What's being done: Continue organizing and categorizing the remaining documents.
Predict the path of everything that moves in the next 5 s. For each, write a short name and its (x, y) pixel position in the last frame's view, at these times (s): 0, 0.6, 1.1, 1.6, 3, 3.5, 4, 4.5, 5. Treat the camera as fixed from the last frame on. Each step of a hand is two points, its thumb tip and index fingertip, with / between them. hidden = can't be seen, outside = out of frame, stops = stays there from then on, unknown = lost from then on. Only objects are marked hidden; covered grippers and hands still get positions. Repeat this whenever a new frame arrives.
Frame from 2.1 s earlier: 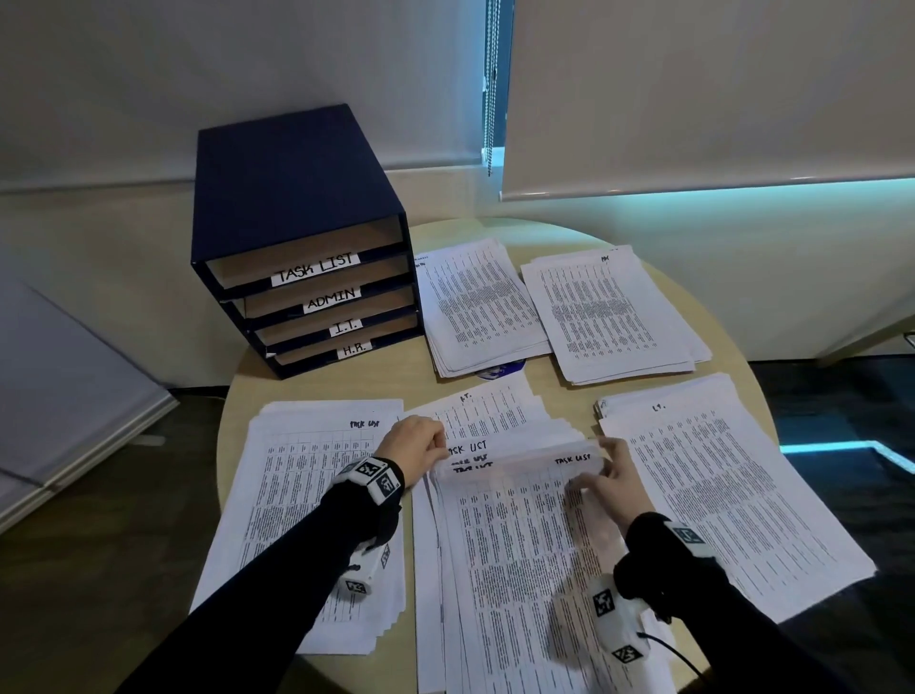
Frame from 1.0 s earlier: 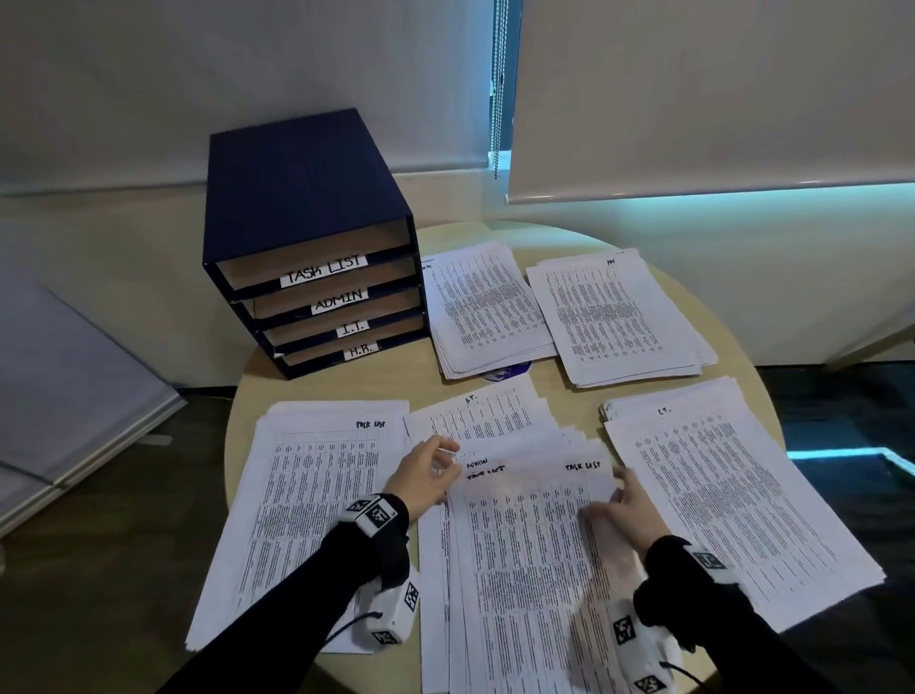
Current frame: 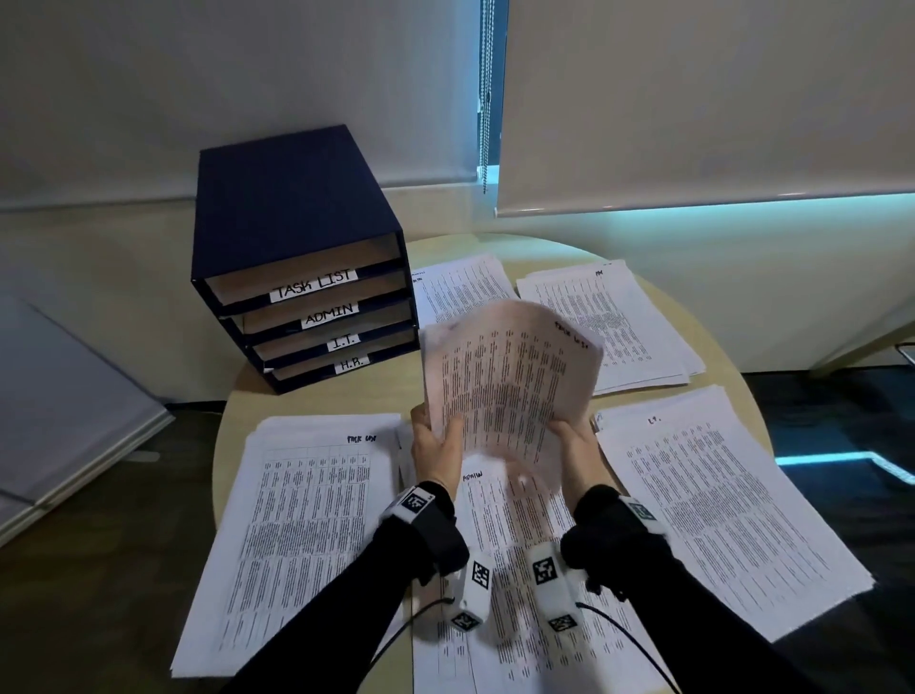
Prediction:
thin batch of Task List sheets: (508, 389) (378, 443) (314, 530) (301, 527) stops
batch of Admin sheets: (522, 587) (522, 587) (524, 589) (539, 590) (524, 575) (533, 583) (536, 585) stops
left hand: (460, 410)/(436, 402) (313, 445)/(316, 427) (294, 500)/(270, 470) (439, 483)/(444, 473) (449, 452)/(447, 452) (458, 479)/(456, 465) (451, 501)/(458, 493) (453, 477)/(441, 481) (446, 467)/(458, 459)
right hand: (546, 425)/(545, 409) (558, 478)/(561, 472) (565, 522)/(588, 482) (587, 501)/(592, 491) (579, 483)/(581, 482) (584, 488)/(582, 494) (567, 491)/(567, 481) (570, 487)/(566, 492) (572, 497)/(578, 502)

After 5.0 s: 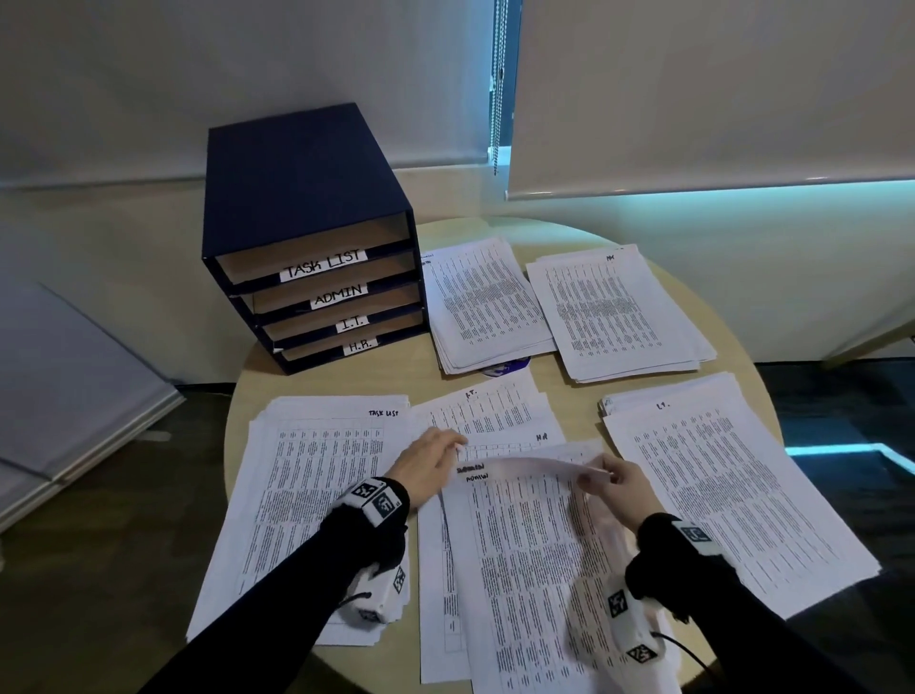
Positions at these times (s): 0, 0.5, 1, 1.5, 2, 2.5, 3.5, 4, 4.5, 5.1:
batch of Admin sheets: (546, 569) (554, 570) (544, 583) (542, 581) (547, 570) (548, 555) (511, 342) (483, 296) (483, 306) (483, 306)
batch of H.R. sheets: (493, 451) (493, 451) (493, 451) (493, 451) (493, 451) (493, 451) (493, 451) (493, 451) (493, 451) (512, 547)
batch of I.T. sheets: (483, 405) (483, 405) (483, 405) (483, 405) (518, 431) (502, 410) stops
left hand: (454, 449)/(465, 442) (441, 445)/(425, 462) (448, 485)/(430, 482) (456, 461)/(447, 461) (477, 444)/(489, 436) (471, 418)/(461, 399) (454, 402)/(444, 409) (449, 362)/(455, 352) (482, 451)/(474, 446) (471, 491)/(460, 445)
right hand: (579, 482)/(585, 486) (599, 492)/(599, 457) (584, 491)/(573, 478) (589, 492)/(585, 486) (599, 496)/(595, 491) (595, 476)/(596, 469) (548, 371)/(549, 367) (568, 454)/(574, 439) (579, 496)/(595, 471) (554, 506)/(573, 501)

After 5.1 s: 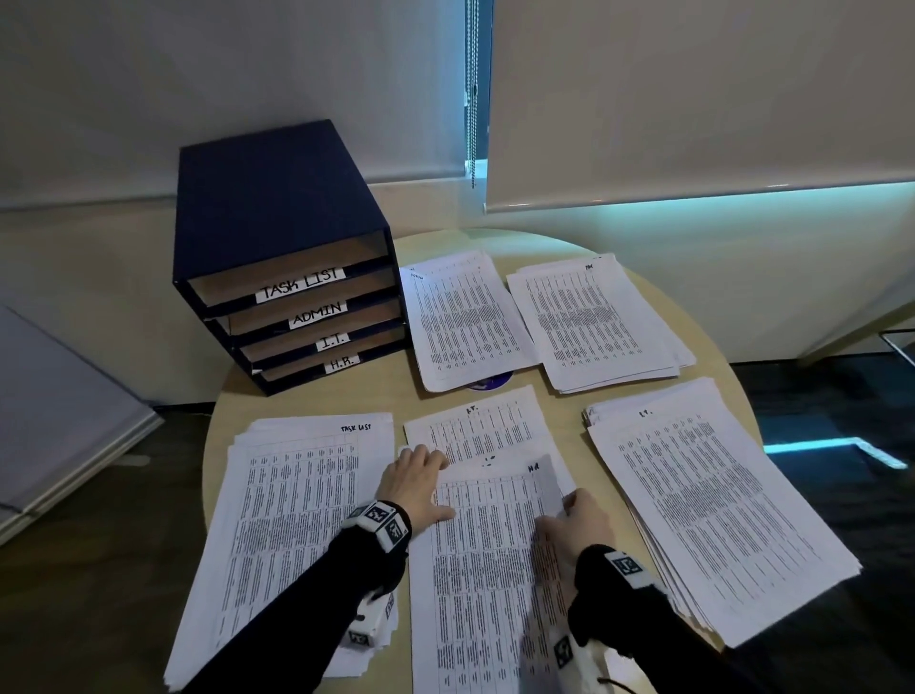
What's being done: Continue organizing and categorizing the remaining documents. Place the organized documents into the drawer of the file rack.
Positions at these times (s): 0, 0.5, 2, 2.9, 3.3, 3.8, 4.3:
batch of H.R. sheets: (493, 572) (509, 574) (518, 590) (512, 582) (518, 589) (514, 540) (501, 404)
left hand: (458, 506)/(446, 460) (471, 476)/(462, 478) (462, 481)/(456, 485) (466, 464)/(451, 487) (465, 482)/(464, 482) (453, 471)/(443, 452) (431, 396)/(395, 370)
right hand: (541, 518)/(560, 512) (550, 521)/(578, 535) (551, 516)/(561, 518) (542, 513)/(554, 511) (552, 521)/(558, 518) (565, 490)/(562, 482) (550, 422)/(554, 383)

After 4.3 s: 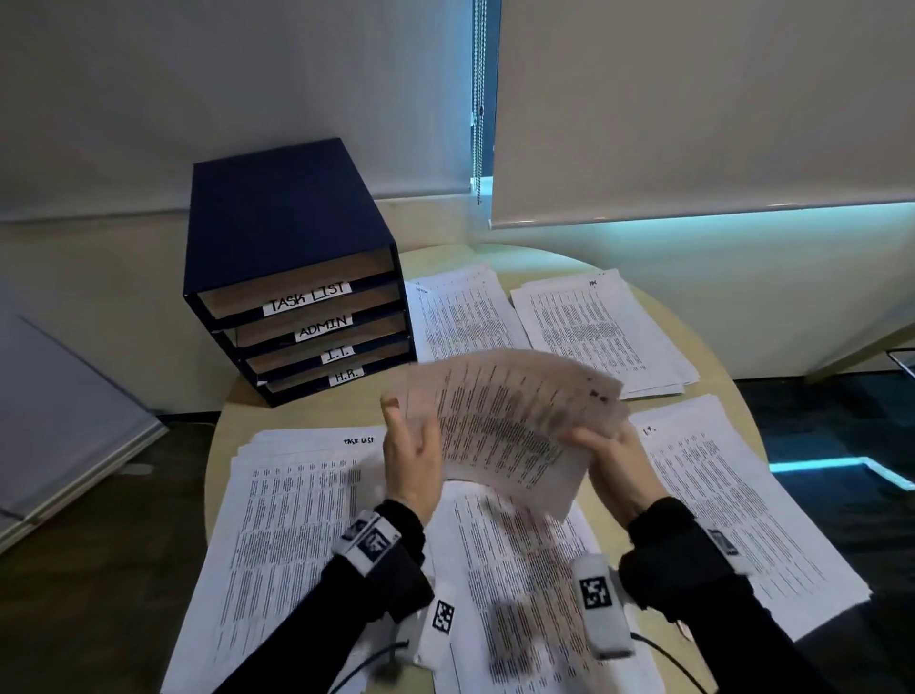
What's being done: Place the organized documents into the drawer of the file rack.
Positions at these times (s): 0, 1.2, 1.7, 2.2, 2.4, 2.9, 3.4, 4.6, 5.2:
batch of H.R. sheets: (503, 422) (586, 328) (593, 335) stops
batch of I.T. sheets: (515, 587) (515, 587) (506, 569) (506, 577) (511, 578) (502, 574) (501, 570) (511, 574) (511, 582)
left hand: (433, 412)/(398, 385) (472, 513)/(463, 492) (451, 497)/(453, 493) (451, 480)/(446, 486) (443, 479)/(447, 477) (443, 447)/(446, 416) (463, 445)/(452, 448) (475, 460)/(471, 460) (455, 466)/(457, 461)
right hand: (552, 440)/(556, 400) (638, 371)/(667, 356) (545, 494)/(565, 479) (547, 490)/(559, 504) (557, 493)/(558, 500) (538, 496)/(541, 505) (543, 489)/(550, 498) (553, 498)/(562, 504) (560, 501)/(567, 507)

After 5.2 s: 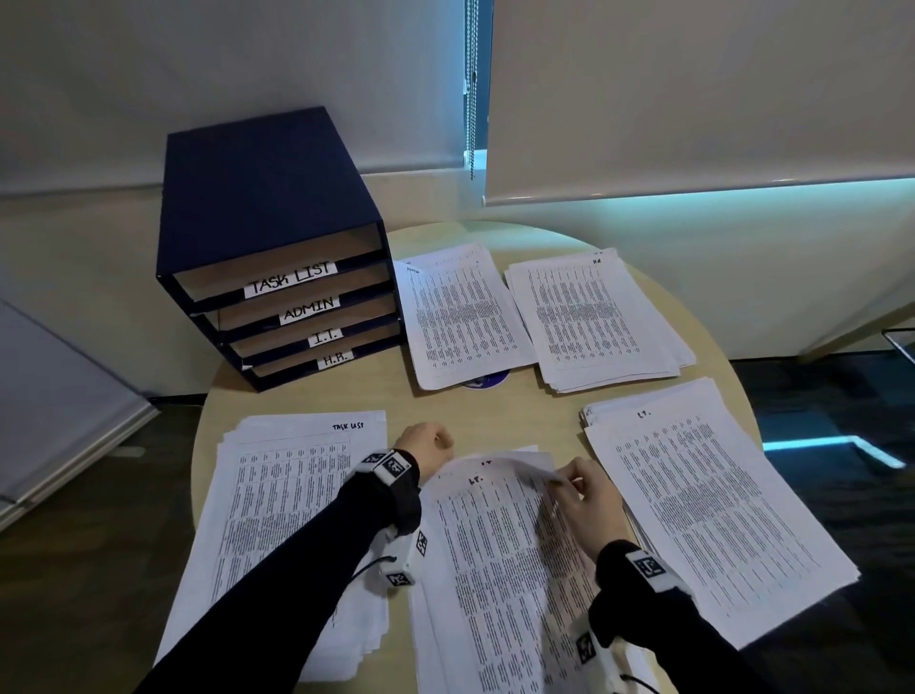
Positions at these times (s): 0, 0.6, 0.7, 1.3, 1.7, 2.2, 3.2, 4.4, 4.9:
thick stack of Task List sheets: (279, 538) (279, 538) (279, 538) (279, 538) (279, 538) (279, 538) (306, 539) (440, 395) (442, 382)
batch of I.T. sheets: (503, 565) (502, 564) (504, 559) (505, 489) (498, 399) (540, 387) (719, 535) stops
left hand: (448, 449)/(449, 445) (462, 455)/(450, 455) (478, 443)/(456, 459) (444, 359)/(420, 332) (436, 366)/(422, 338) (448, 410)/(437, 392) (275, 495)/(203, 489) (393, 377)/(339, 344) (371, 350)/(350, 328)
right hand: (553, 485)/(560, 491) (548, 491)/(557, 493) (551, 479)/(559, 480) (571, 440)/(564, 422) (539, 392)/(557, 364) (604, 380)/(602, 365) (402, 486)/(414, 479) (480, 383)/(516, 326) (495, 347)/(498, 339)

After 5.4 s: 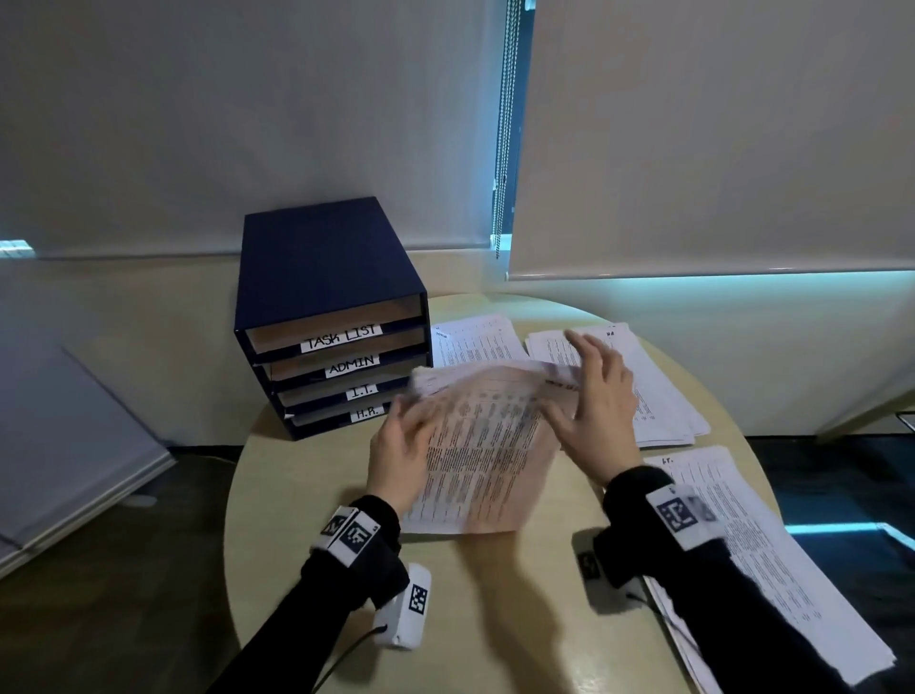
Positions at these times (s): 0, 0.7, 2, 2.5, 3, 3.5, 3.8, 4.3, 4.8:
thick stack of Task List sheets: (483, 449) (490, 467) (496, 477) (383, 402) (373, 409) (334, 346) (334, 336) hidden hidden
left hand: (426, 425)/(421, 387) (416, 418)/(403, 410) (441, 474)/(479, 443) (340, 429)/(324, 405) (336, 444)/(331, 432) (236, 379)/(300, 377) (352, 389)/(357, 375) (330, 333)/(317, 324) (459, 412)/(449, 429)
right hand: (545, 401)/(565, 336) (548, 482)/(552, 448) (582, 462)/(560, 429) (468, 431)/(481, 415) (467, 433)/(458, 420) (434, 390)/(426, 378) (425, 366)/(420, 370) (524, 484)/(513, 497) (552, 449)/(546, 459)

